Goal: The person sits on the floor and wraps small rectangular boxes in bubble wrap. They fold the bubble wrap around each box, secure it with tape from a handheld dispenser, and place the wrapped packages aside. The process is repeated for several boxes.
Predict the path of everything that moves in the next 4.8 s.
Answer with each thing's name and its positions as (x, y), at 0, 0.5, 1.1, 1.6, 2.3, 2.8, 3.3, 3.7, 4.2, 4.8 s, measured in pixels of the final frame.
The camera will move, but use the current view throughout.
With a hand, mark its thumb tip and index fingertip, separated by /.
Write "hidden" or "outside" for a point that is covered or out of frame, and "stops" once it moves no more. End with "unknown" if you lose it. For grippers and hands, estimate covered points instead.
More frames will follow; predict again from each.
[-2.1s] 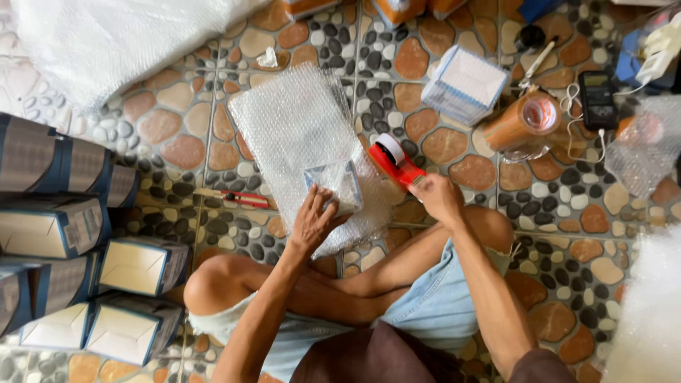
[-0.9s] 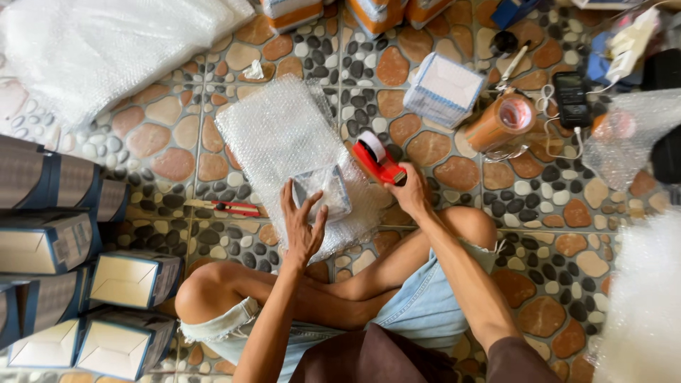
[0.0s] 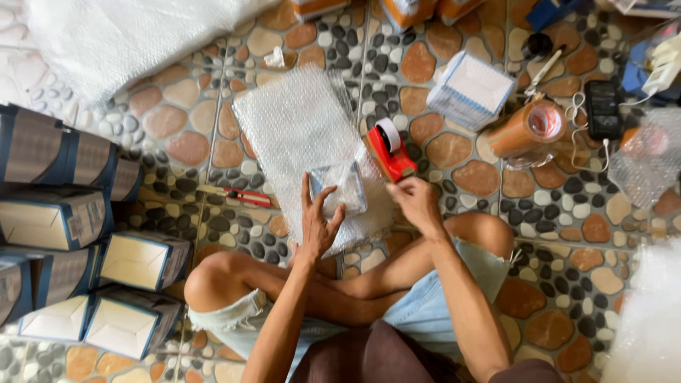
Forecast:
blue and white box in bubble wrap: (336, 190) (341, 190) (355, 176) (468, 157) stops
blue and white carton: (143, 262) (143, 262) (143, 262) (143, 262) (143, 262) (191, 198) (329, 154) (331, 154) (323, 160) (317, 157)
bubble wrap sheet: (309, 154) (309, 154) (309, 154) (309, 154) (309, 154) (309, 154) (309, 154) (309, 154) (316, 173) (307, 150)
left hand: (344, 206)/(337, 188) (351, 222)/(338, 189) (370, 198)/(319, 179) (354, 234)/(337, 209) (146, 231)/(99, 268) (218, 232)/(158, 182) (318, 194)/(330, 130) (322, 190)/(332, 133) (330, 191)/(318, 135) (298, 181)/(287, 165)
right hand: (390, 186)/(395, 186) (340, 202)/(366, 195) (356, 211)/(393, 178) (450, 167)/(488, 117) (396, 174)/(412, 154) (348, 230)/(345, 226) (353, 245)/(350, 243) (356, 248)/(353, 246) (348, 239)/(352, 240) (321, 145)/(329, 141)

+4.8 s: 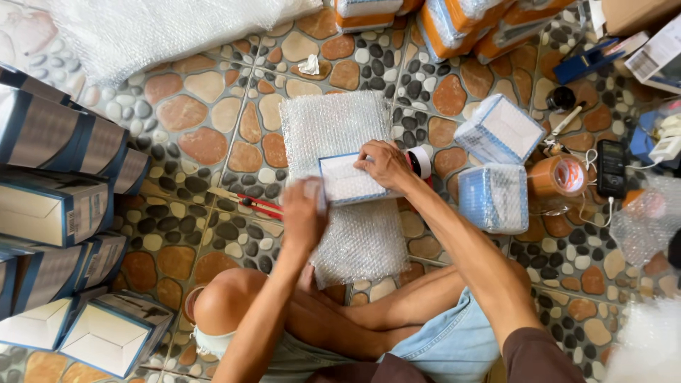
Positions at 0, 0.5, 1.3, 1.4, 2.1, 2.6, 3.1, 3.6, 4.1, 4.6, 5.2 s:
blue and white carton: (353, 178) (352, 184) (353, 183) (356, 180) (353, 188) (352, 182) (352, 181) (350, 180) (349, 184) (359, 201) (357, 208)
red tape dispenser: (418, 165) (418, 165) (418, 165) (418, 165) (418, 165) (422, 181) stops
bubble wrap sheet: (346, 170) (341, 158) (349, 177) (355, 180) (355, 189) (353, 184) (352, 184) (350, 182) (350, 185) (360, 204) (358, 210)
left hand: (326, 198)/(320, 180) (359, 223)/(371, 189) (356, 219)/(364, 191) (361, 218)/(365, 187) (306, 200)/(306, 204) (351, 211)/(347, 189) (353, 209)/(350, 191) (353, 208)/(351, 191) (383, 162)/(359, 158) (354, 216)/(331, 207) (368, 234)/(364, 213)
right hand: (354, 164)/(361, 162) (351, 118)/(349, 101) (367, 179)/(362, 178) (371, 192)/(362, 180) (372, 206)/(361, 190) (435, 190)/(439, 182) (429, 214)/(436, 215) (353, 182)/(366, 190) (381, 182)/(365, 200) (373, 212)/(387, 202) (366, 232)/(358, 213)

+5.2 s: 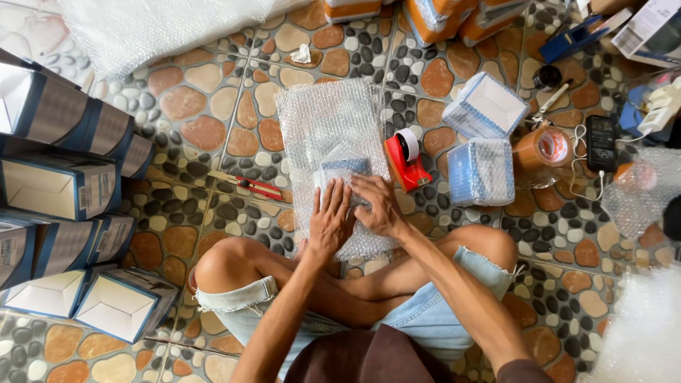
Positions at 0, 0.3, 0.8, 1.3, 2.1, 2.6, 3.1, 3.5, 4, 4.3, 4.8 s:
blue and white carton: (344, 181) (346, 183) (343, 184) (345, 185) (343, 183) (352, 182) (337, 191) (326, 202) (353, 170) (348, 174) (347, 177)
bubble wrap sheet: (344, 181) (346, 183) (343, 184) (345, 185) (343, 183) (352, 182) (341, 192) (331, 202) (353, 170) (348, 172) (347, 175)
left hand: (356, 207)/(350, 185) (353, 215)/(351, 191) (354, 217)/(349, 193) (354, 211)/(350, 197) (353, 212)/(349, 193) (357, 188)/(328, 142) (334, 182)/(319, 162) (363, 183)/(347, 173) (345, 182)/(330, 175) (340, 195)/(336, 178) (357, 192)/(346, 178)
right hand: (354, 205)/(347, 189) (341, 165)/(355, 116) (366, 182)/(368, 179) (427, 178)/(426, 175) (344, 181)/(374, 179) (391, 195)/(401, 183) (365, 217)/(372, 216) (362, 212)/(351, 223) (359, 187)/(357, 188) (349, 201)/(353, 180) (353, 177)/(347, 170)

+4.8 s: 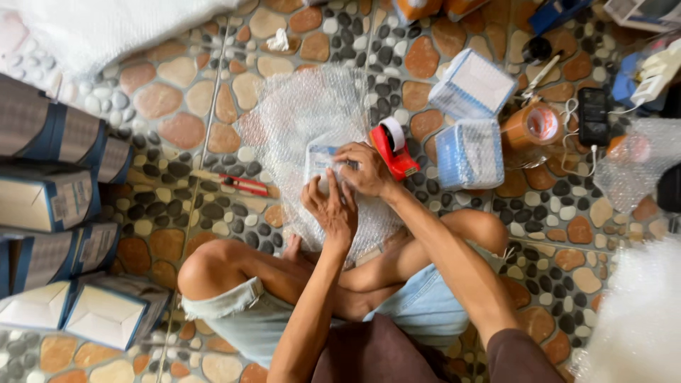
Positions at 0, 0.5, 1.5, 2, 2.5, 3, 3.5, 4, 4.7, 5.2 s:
blue and white carton: (332, 168) (334, 171) (336, 164) (334, 170) (333, 170) (333, 172) (332, 172) (331, 172) (457, 142) (508, 155)
bubble wrap sheet: (332, 166) (334, 169) (336, 161) (334, 170) (333, 170) (333, 172) (332, 172) (331, 172) (457, 142) (508, 155)
left hand: (343, 183)/(331, 170) (339, 185)/(333, 184) (344, 183)/(329, 159) (347, 198)/(337, 164) (350, 196)/(337, 167) (349, 194)/(330, 175) (351, 197)/(330, 179) (343, 205)/(336, 165) (352, 197)/(327, 182) (279, 185)/(251, 163)
right hand: (339, 168)/(332, 160) (420, 164)/(419, 162) (337, 168)/(361, 160) (341, 165)/(341, 153) (409, 158)/(420, 147) (421, 192)/(429, 192) (331, 167)/(350, 177) (361, 172)/(358, 163) (441, 160)/(505, 94) (497, 134)/(519, 130)

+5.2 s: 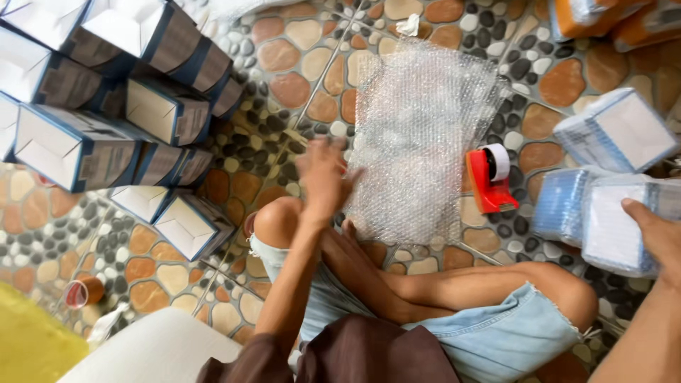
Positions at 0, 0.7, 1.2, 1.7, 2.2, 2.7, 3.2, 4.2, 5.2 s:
blue and white carton: (630, 226) (634, 213) stops
blue and white carton: (193, 226) (218, 188) (424, 143) (425, 144) (412, 138) (405, 153) (418, 161) (416, 155) (410, 151)
bubble wrap sheet: (630, 226) (634, 213) stops
bubble wrap sheet: (415, 146) (415, 146) (415, 146) (443, 138) (421, 107) (396, 100) (405, 103) (420, 155) (418, 153)
left hand: (364, 169)/(347, 139) (236, 206)/(193, 176) (397, 176)/(435, 127) (402, 176)/(434, 128) (396, 206)/(395, 149) (421, 189)/(420, 172) (413, 215)/(432, 177) (395, 178)/(408, 168) (408, 183)/(415, 162)
right hand: (625, 197)/(655, 202) (409, 255)/(406, 221) (408, 233)/(405, 227) (409, 231)/(407, 230) (414, 160)/(416, 168) (408, 147)/(422, 132) (429, 98)/(439, 70) (419, 185)/(417, 169) (485, 193)/(514, 181)

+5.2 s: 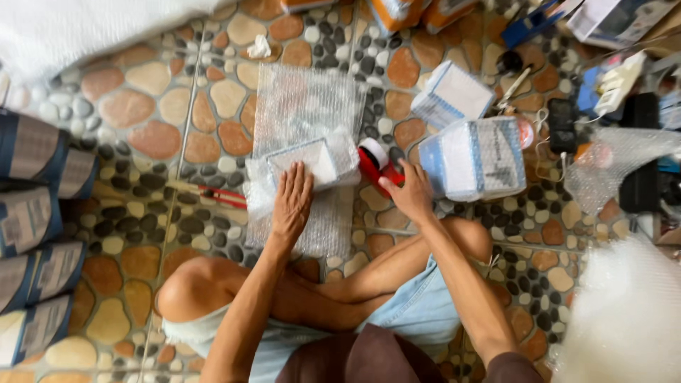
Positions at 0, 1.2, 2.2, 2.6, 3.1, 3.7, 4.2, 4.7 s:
blue and white carton: (301, 166) (298, 165) (314, 184) (312, 188) (315, 190) (319, 189) (316, 189) (313, 191)
bubble wrap sheet: (302, 170) (293, 168) (313, 186) (312, 191) (316, 189) (325, 189) (318, 191) (313, 194)
left hand: (312, 195)/(311, 174) (311, 189)/(312, 196) (311, 199)/(280, 184) (323, 207)/(318, 193) (337, 217)/(328, 195) (338, 214)/(328, 195) (337, 198)/(319, 188) (338, 203)/(314, 200)
right hand: (380, 180)/(399, 161) (314, 169)/(325, 173) (323, 193)/(344, 182) (328, 218)/(322, 190) (318, 166)/(321, 126) (403, 168)/(407, 160) (401, 195)/(409, 197) (319, 192)/(340, 191)

